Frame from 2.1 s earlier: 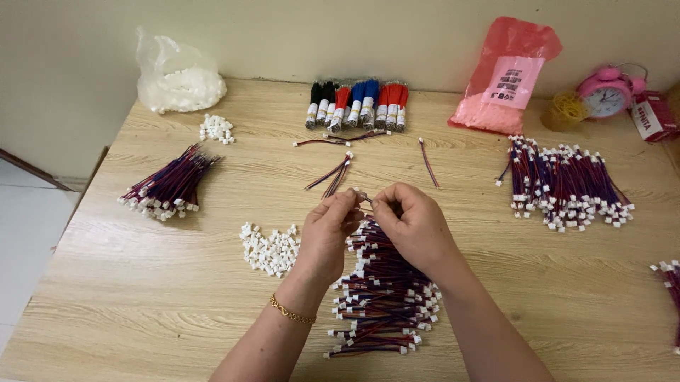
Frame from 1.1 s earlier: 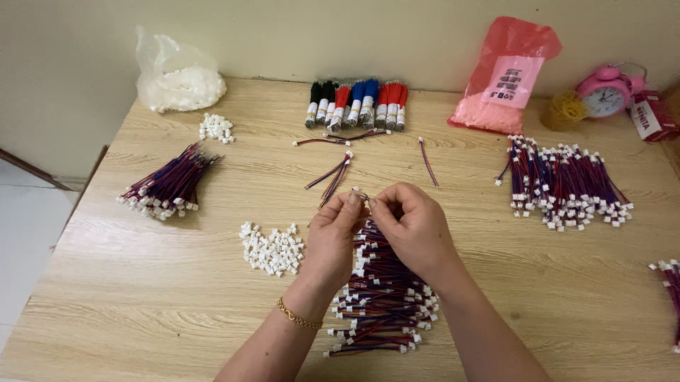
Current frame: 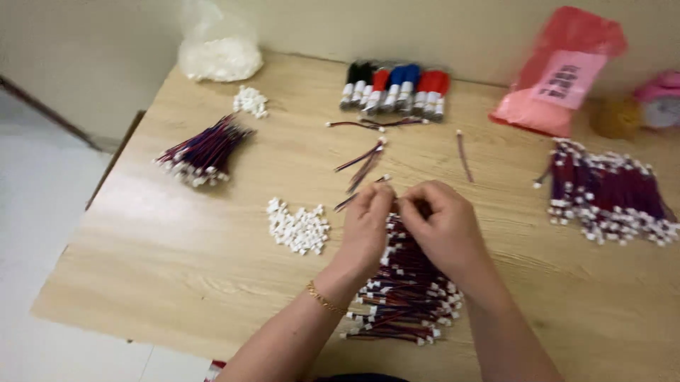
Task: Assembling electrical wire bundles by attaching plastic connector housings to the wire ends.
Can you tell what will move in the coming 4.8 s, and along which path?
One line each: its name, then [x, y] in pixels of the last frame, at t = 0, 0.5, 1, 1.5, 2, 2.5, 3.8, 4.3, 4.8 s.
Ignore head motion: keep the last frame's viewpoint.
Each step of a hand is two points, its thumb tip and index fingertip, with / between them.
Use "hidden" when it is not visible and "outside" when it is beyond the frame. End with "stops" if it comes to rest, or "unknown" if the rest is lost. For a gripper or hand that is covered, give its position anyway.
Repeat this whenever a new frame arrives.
red and blue wire lead with white plug: [398, 201] [412, 198] [399, 200] [409, 202] [410, 197] stops
left hand: [388, 189]/[396, 199] [321, 193]/[316, 188] [318, 201]/[311, 204] [317, 206]/[309, 207] [385, 177]/[395, 173] [387, 177]/[397, 181] [390, 180]/[399, 184] [394, 181]/[403, 183] [398, 182]/[402, 186]
right hand: [401, 202]/[403, 202] [413, 201]/[414, 204] [403, 203]/[402, 209] [410, 204]/[410, 208] [417, 205]/[420, 211] [416, 201]/[417, 208] [418, 195]/[423, 204] stops

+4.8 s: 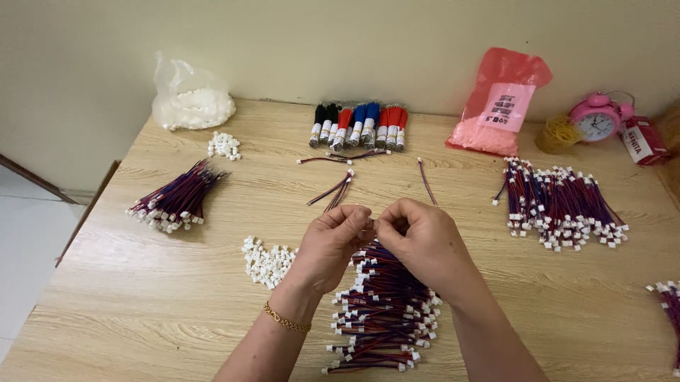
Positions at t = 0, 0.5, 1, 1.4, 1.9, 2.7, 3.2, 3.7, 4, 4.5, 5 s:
red and blue wire lead with white plug: [375, 224] [377, 220] [375, 216] [375, 205] [375, 210] [380, 216] [380, 215] [385, 221] [388, 233] [398, 227] [396, 228]
red and blue wire lead with white plug: [335, 222] [335, 222] [335, 222] [335, 222] [335, 222] [335, 222] [335, 222] [335, 222] [335, 222] [335, 222] [345, 211]
small white connector housing: [370, 222] [370, 215] [370, 208] [371, 203] hidden hidden hidden hidden hidden [381, 237] [381, 235]
left hand: [363, 211]/[367, 214] [369, 212]/[371, 219] [368, 207]/[372, 214] [366, 198]/[368, 207] [362, 198]/[362, 197] [365, 204]/[368, 198] [370, 206]/[372, 199] [377, 212]/[377, 205] [382, 227]/[384, 219] [377, 237]/[380, 230] [350, 218]/[341, 208]
right hand: [376, 223]/[380, 227] [377, 220]/[382, 226] [374, 216]/[378, 223] [378, 210]/[375, 207] [374, 221]/[376, 221] [388, 219]/[389, 225] [388, 216]/[389, 224] [387, 227]/[390, 228] [388, 237]/[390, 240] [381, 250]/[386, 250] [391, 242]/[390, 238]

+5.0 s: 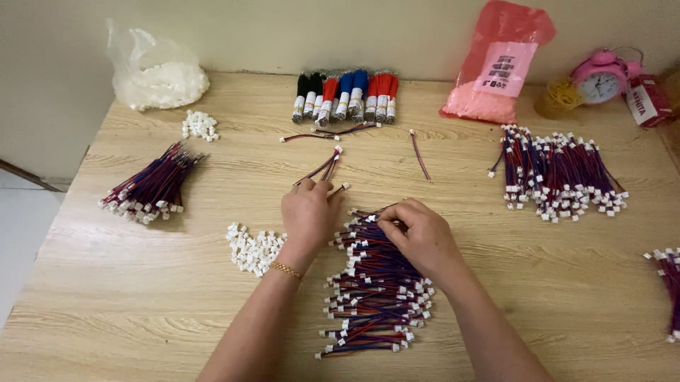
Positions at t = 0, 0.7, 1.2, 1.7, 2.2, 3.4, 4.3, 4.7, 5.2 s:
red and blue wire lead with white plug: [334, 192] [373, 201] [378, 212] [386, 205] [379, 205] [365, 202] [361, 206] stops
left hand: [339, 198]/[330, 189] [367, 211]/[371, 213] [376, 201]/[395, 210] [363, 212]/[366, 216] [362, 209]/[364, 212] [352, 199]/[357, 201] [349, 203]/[358, 206] stops
right hand: [383, 224]/[381, 220] [389, 193]/[390, 187] [385, 207]/[377, 200] [417, 200]/[408, 187] [396, 202]/[392, 189] [381, 208]/[378, 212] [365, 209]/[368, 210] stops

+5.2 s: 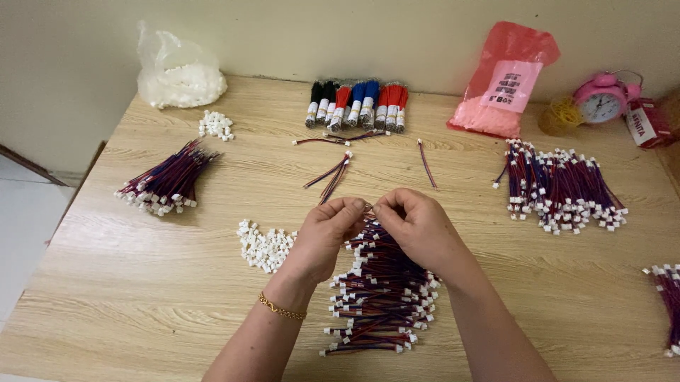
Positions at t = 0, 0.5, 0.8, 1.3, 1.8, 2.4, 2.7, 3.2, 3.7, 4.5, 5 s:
left hand: [363, 204]/[367, 209] [366, 205]/[367, 208] [366, 203]/[370, 203] [294, 227]/[292, 222] [297, 228]/[294, 231] [359, 206]/[368, 198] [356, 204]/[364, 203] stops
right hand: [378, 209]/[379, 214] [375, 210]/[379, 216] [379, 211]/[381, 211] [375, 217]/[378, 218] [374, 220]/[376, 221] [382, 221]/[383, 227] [379, 222]/[380, 228] stops

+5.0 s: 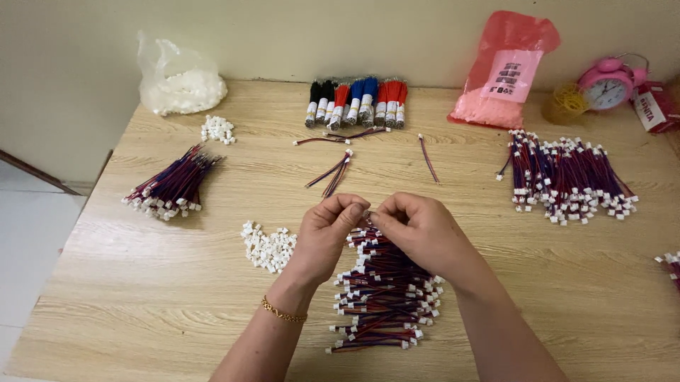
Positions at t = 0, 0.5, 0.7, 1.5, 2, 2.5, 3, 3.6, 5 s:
red and blue wire lead with white plug: [371, 214] [377, 204] [381, 200] [376, 199] [383, 201] [383, 202] [384, 203] [392, 207] [396, 211]
red and blue wire lead with white plug: [336, 176] [336, 176] [336, 176] [336, 176] [336, 176] [336, 176] [336, 176] [336, 176] [387, 189]
small white connector housing: [365, 213] [374, 203] hidden hidden hidden hidden hidden [367, 218] hidden
left hand: [360, 204]/[367, 203] [369, 195]/[375, 195] [371, 195]/[377, 195] [364, 186]/[368, 181] [367, 192]/[367, 178] [367, 194]/[367, 183] [373, 198]/[371, 187] [369, 224]/[365, 210] [377, 196]/[378, 198]
right hand: [377, 217]/[378, 224] [379, 210]/[380, 218] [384, 204]/[384, 210] [381, 206]/[379, 202] [391, 207]/[395, 212] [394, 207]/[398, 213] [389, 204]/[395, 212] [376, 232]/[379, 234] [401, 183]/[395, 179]

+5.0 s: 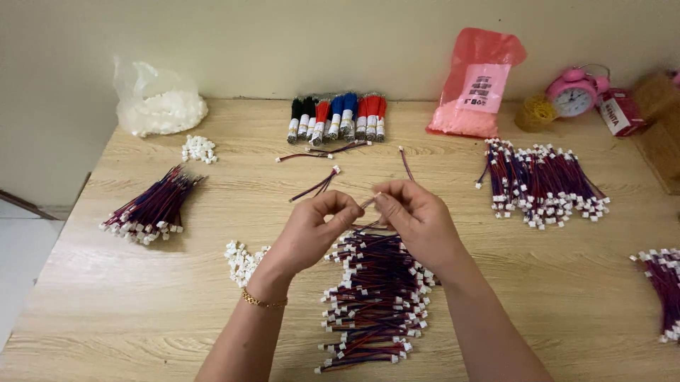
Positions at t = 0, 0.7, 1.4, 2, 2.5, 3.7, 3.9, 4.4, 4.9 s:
red and blue wire lead with white plug: [367, 204] [382, 213] [360, 227] [360, 220] [359, 218] [351, 217] [352, 220] [346, 226] [352, 230]
left hand: [357, 210]/[359, 212] [355, 225]/[357, 224] [358, 227]/[361, 227] [351, 219]/[354, 217] [349, 218]/[349, 220] [274, 243]/[274, 243] [275, 241]/[275, 239] [289, 232]/[293, 228] [341, 229]/[344, 219]
right hand: [380, 197]/[374, 192] [417, 193]/[409, 200] [368, 223]/[370, 223] [370, 225]/[373, 224] [373, 217]/[369, 210] [361, 216]/[361, 221] [364, 219]/[362, 222] [358, 228]/[358, 230] [361, 235]/[363, 238]

